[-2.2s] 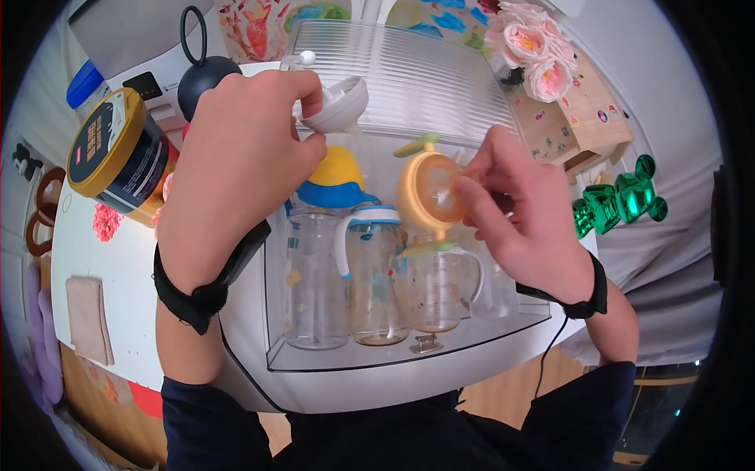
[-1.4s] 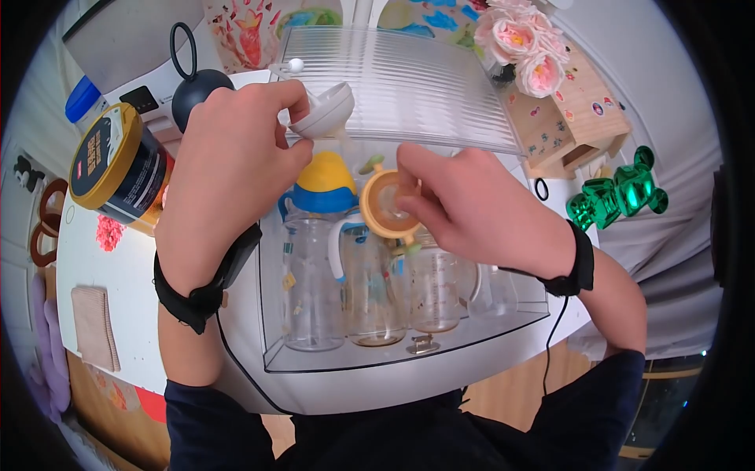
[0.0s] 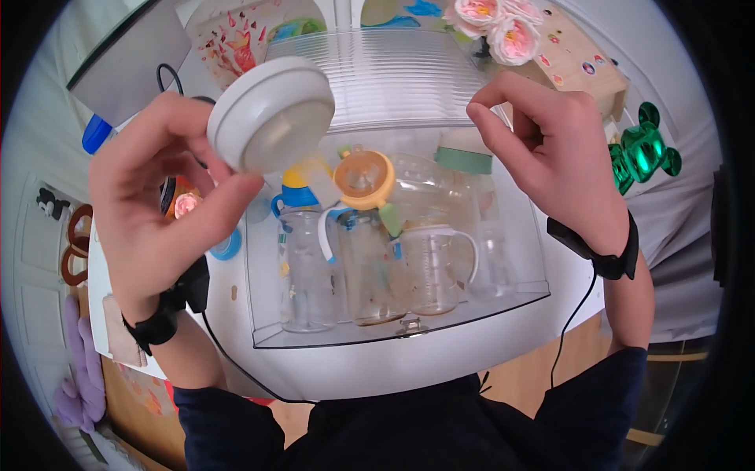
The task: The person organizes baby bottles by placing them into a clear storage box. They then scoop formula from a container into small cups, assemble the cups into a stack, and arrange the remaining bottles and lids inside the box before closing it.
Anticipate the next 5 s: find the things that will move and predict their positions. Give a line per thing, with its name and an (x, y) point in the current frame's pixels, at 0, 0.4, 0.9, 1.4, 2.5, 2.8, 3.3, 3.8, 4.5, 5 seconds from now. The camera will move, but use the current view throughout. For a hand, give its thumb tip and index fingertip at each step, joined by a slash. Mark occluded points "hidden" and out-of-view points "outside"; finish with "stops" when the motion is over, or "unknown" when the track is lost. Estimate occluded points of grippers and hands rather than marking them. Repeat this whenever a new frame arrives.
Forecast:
white bottle lid with straw: (272, 117) (452, 228) (534, 213) (501, 184) (466, 241) stops
left hand: (240, 187)/(227, 142) (377, 298)/(383, 246) (510, 207)/(507, 213) (465, 177)/(473, 182) (438, 165)/(425, 156) (476, 172)/(483, 135) (469, 157)/(473, 144) (467, 218)/(476, 122) (400, 318)/(429, 155) (342, 167)/(352, 116)
right hand: (477, 111)/(486, 113) (528, 138)/(533, 139) (525, 165)/(523, 125) (518, 164)/(513, 115) (516, 158)/(508, 122) (515, 163)/(504, 123) (514, 164)/(507, 128) (512, 157)/(509, 122) (481, 159)/(495, 124) (481, 154)/(493, 118)

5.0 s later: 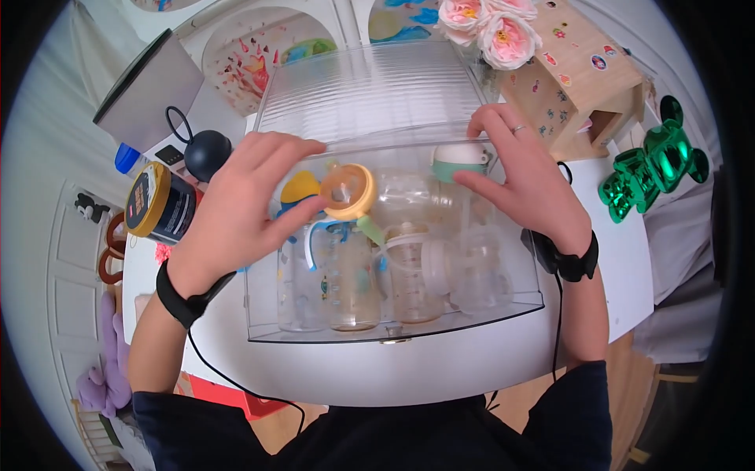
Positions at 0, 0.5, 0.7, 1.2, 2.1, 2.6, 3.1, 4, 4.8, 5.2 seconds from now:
orange bottle lid with green handles: (347, 191) (347, 192) (347, 191) (346, 191) (344, 183) (347, 175) (350, 169) (354, 166) (348, 167) (344, 170)
clear drawer with gold handle: (389, 245) (389, 245) (389, 245) (389, 245) (383, 242) (383, 234) (385, 226) stops
left hand: (313, 198)/(318, 150) (318, 184)/(322, 175) (342, 213)/(338, 168) (331, 188)/(336, 166) (332, 174)/(331, 163) (332, 164)/(315, 149) (344, 162)/(337, 145) (343, 152)/(340, 141) (343, 153)/(330, 145) (339, 155)/(329, 146)
right hand: (466, 174)/(477, 134) (466, 173)/(477, 134) (467, 173)/(477, 134) (456, 326)/(457, 244) (433, 323)/(451, 319) (431, 313)/(454, 311) (435, 303)/(460, 298) (493, 135)/(483, 110) (474, 141)/(485, 120) (464, 140)/(478, 121)

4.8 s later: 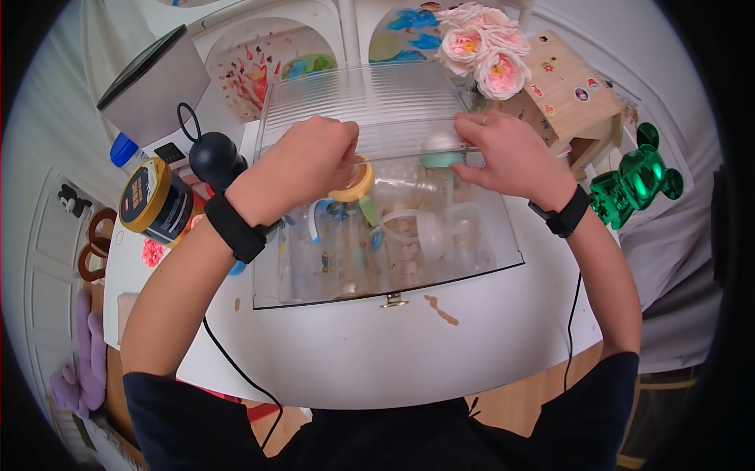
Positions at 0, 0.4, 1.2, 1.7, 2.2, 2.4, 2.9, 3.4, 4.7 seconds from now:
orange bottle lid with green handles: (353, 179) (349, 182) (339, 185) (330, 145) stops
clear ribbed storage box: (368, 118) (359, 122) (346, 120) (339, 120) (346, 117) stops
clear drawer with gold handle: (383, 230) (382, 232) (369, 230) (356, 228) (363, 226) (364, 221) (362, 211) (352, 220) (360, 204)
left hand: (348, 166)/(336, 157) (345, 168)/(336, 159) (323, 206)/(331, 186) (345, 271)/(322, 184) (396, 306)/(379, 289) (389, 290)/(367, 286) (387, 271)/(359, 261) (381, 280)/(329, 177) (382, 247)/(331, 201)
right hand: (465, 163)/(475, 144) (455, 161)/(469, 145) (394, 165)/(344, 163) (388, 170)/(342, 163) (401, 155)/(396, 148) (398, 157)/(398, 149) (401, 163)/(395, 156) (395, 167)/(399, 161) (407, 169)/(390, 163)

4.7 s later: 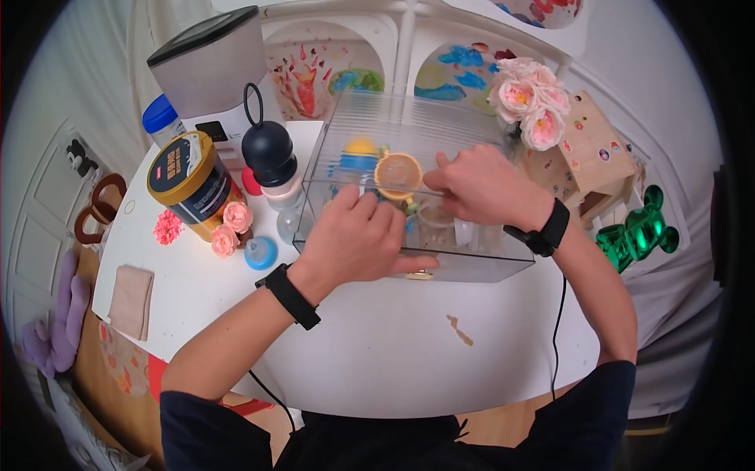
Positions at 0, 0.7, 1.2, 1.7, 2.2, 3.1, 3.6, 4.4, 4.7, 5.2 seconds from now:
clear ribbed storage box: (413, 144) (412, 152) (424, 156) (422, 152) (420, 153) stops
clear drawer with gold handle: (415, 221) (413, 221) (424, 222) (427, 205) (424, 186) (423, 185) (422, 185) (424, 182) (422, 182) (415, 183)
left hand: (426, 264)/(390, 214) (423, 254)/(390, 181) (390, 250)/(369, 179) (397, 232)/(367, 173) (398, 213)/(364, 169) (322, 214)/(328, 166) (323, 213)/(331, 162) (319, 209)/(329, 162) (322, 221)/(350, 154) (427, 137)/(396, 93)
right hand: (458, 198)/(444, 190) (452, 213)/(465, 192) (482, 262)/(499, 202) (482, 240)/(505, 195) (478, 219)/(503, 187) (499, 227)/(518, 188) (492, 227)/(515, 191) (497, 222)/(515, 181) (493, 226)/(514, 179) (488, 229)/(514, 230)

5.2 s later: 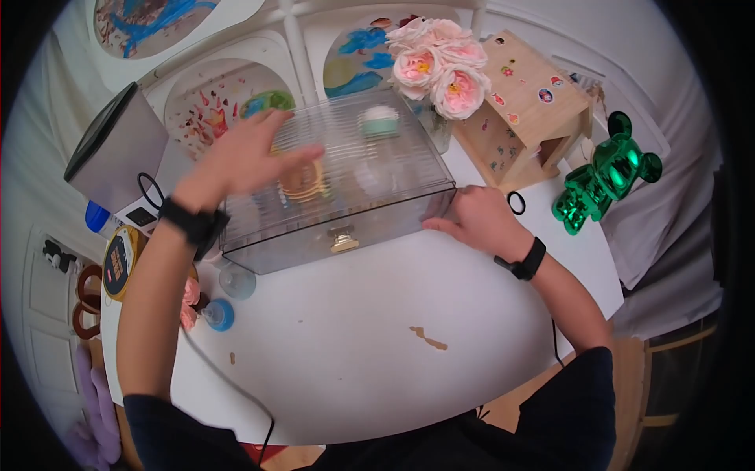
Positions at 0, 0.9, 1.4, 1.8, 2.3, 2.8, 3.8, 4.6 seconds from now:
clear drawer with gold handle: (337, 200) (340, 204) (341, 200) (330, 203) (330, 206) (330, 206) (338, 204) (343, 228)
small pink rose sprig: (190, 303) (190, 303) (190, 303) (189, 298) (188, 292) (195, 280) hidden hidden
left hand: (317, 159)/(282, 118) (346, 132)/(314, 119) (348, 134)/(312, 105) (324, 156)/(302, 101) (197, 317)/(185, 312) (213, 324)/(205, 311) (280, 234)/(265, 177) (324, 226)/(304, 153)
right hand: (430, 224)/(462, 214) (342, 255)/(363, 258) (340, 251)/(366, 253) (347, 264)/(378, 261) (373, 270)/(381, 260) (360, 273)/(341, 244) (355, 267)/(335, 248) (367, 281)/(343, 272)

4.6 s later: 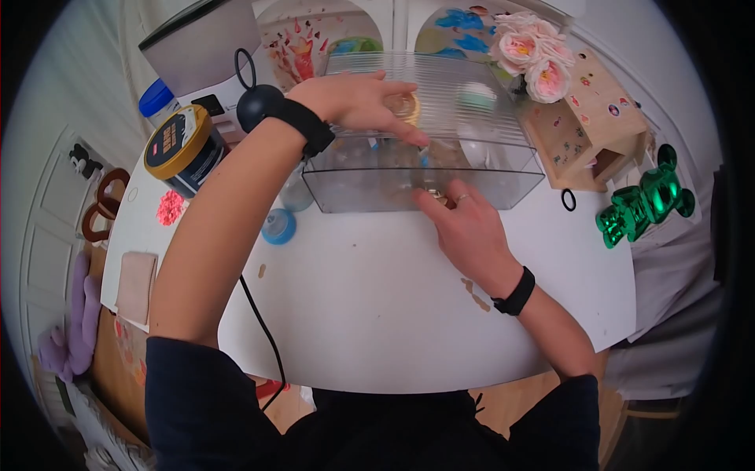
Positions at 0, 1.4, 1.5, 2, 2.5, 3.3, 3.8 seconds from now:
orange bottle lid with green handles: (402, 110) (402, 110) (402, 110) (402, 110) (402, 110) (421, 177) (425, 184)
clear drawer with gold handle: (425, 162) (431, 226) (432, 228) (435, 248) (429, 252) stops
left hand: (419, 147)/(406, 86) (422, 151)/(408, 88) (422, 152)/(406, 88) (423, 155)/(408, 89) (421, 154)/(407, 90) (410, 135)/(394, 97) (382, 157)/(397, 99)
right hand: (439, 216)/(421, 199) (451, 315)/(425, 304) (454, 320)/(426, 310) (455, 337)/(432, 328) (468, 353)/(452, 336) (444, 185)/(444, 165) (443, 198)/(431, 168)

